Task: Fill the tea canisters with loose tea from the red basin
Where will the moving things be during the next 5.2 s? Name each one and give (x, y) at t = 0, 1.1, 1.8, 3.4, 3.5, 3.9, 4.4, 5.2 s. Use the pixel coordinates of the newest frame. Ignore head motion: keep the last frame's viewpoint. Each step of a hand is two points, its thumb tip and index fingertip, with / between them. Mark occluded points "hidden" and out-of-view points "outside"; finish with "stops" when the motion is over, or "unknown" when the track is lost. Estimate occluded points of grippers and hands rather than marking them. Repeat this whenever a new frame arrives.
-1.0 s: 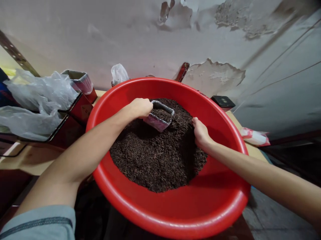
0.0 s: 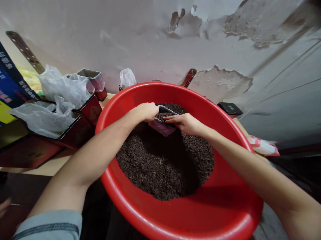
left hand: (153, 117)/(153, 120) (161, 129)/(171, 109) (156, 127)/(161, 108) (141, 136)/(141, 128) unknown
right hand: (170, 124)/(165, 123) (184, 128)/(183, 124) (185, 128)/(180, 122) (181, 123)/(179, 122) (182, 120)/(180, 120) (158, 104)/(157, 104) (165, 109)/(164, 94) (177, 123)/(173, 121)

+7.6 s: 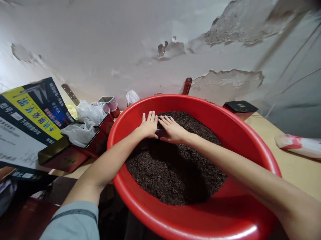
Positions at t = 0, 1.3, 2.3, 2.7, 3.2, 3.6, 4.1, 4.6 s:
left hand: (158, 139)/(158, 116) (153, 113)/(152, 110) (153, 120)/(145, 114) (151, 114)/(145, 110) (156, 116)/(158, 113) (156, 115)/(159, 115) (140, 144)/(142, 140) (142, 131)/(142, 128)
right hand: (162, 138)/(158, 117) (168, 120)/(164, 120) (177, 117)/(174, 116) (158, 115)/(153, 115) (164, 113)/(159, 114) (168, 113)/(162, 116) (187, 128)/(181, 126) (180, 118)/(172, 118)

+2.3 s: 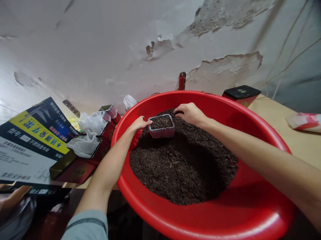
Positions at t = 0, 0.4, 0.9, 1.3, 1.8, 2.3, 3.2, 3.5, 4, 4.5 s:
left hand: (152, 121)/(144, 117) (149, 116)/(144, 112) (154, 117)/(156, 114) (154, 116)/(157, 115) (143, 146)/(145, 142) (143, 134)/(143, 130) (152, 118)/(160, 116) (155, 123)/(161, 118) (161, 138)/(159, 117) (163, 123)/(154, 112)
right hand: (176, 115)/(172, 114) (156, 116)/(151, 117) (162, 113)/(157, 115) (166, 112)/(160, 116) (188, 124)/(182, 122) (178, 115)/(170, 116) (162, 113)/(153, 111) (159, 117)/(156, 117) (162, 137)/(158, 118) (164, 126)/(165, 112)

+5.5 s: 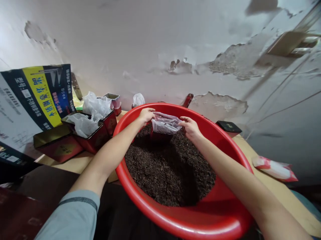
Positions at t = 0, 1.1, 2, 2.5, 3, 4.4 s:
clear plastic liner bag: (165, 124) (180, 133) (180, 133) (180, 133) (164, 125) (157, 125)
left hand: (155, 118)/(157, 111) (171, 104)/(168, 96) unknown
right hand: (177, 123)/(180, 118) (194, 112)/(192, 108) (227, 119)/(199, 96) unknown

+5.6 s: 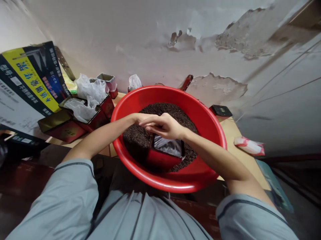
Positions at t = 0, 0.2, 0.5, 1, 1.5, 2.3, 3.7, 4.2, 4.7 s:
red rectangular tea canister: (165, 153) (161, 160) (165, 163) (165, 168) (167, 165) (165, 159) (158, 152) (160, 159) (163, 168)
clear plastic liner bag: (167, 145) (163, 157) (167, 162) (168, 167) (166, 162) (172, 155) (169, 151) (171, 154) (173, 157)
black canister lid with gold lettering: hidden hidden hidden hidden (116, 150) (116, 150) (116, 150) (118, 153) (135, 155)
right hand: (147, 130)/(140, 129) (146, 136)/(139, 132) (146, 151)/(138, 145) (158, 157)/(152, 150) (157, 149)/(154, 142) (182, 178)/(172, 174) (165, 177)/(168, 156) unknown

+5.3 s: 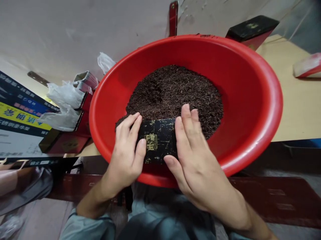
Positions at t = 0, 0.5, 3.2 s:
red rectangular tea canister: (158, 157) (167, 164) hidden
black canister lid with gold lettering: (156, 141) (166, 150) hidden
left hand: (147, 143)/(148, 116) (163, 164)/(169, 131) unknown
right hand: (164, 159)/(181, 117) (171, 170)/(177, 131) unknown

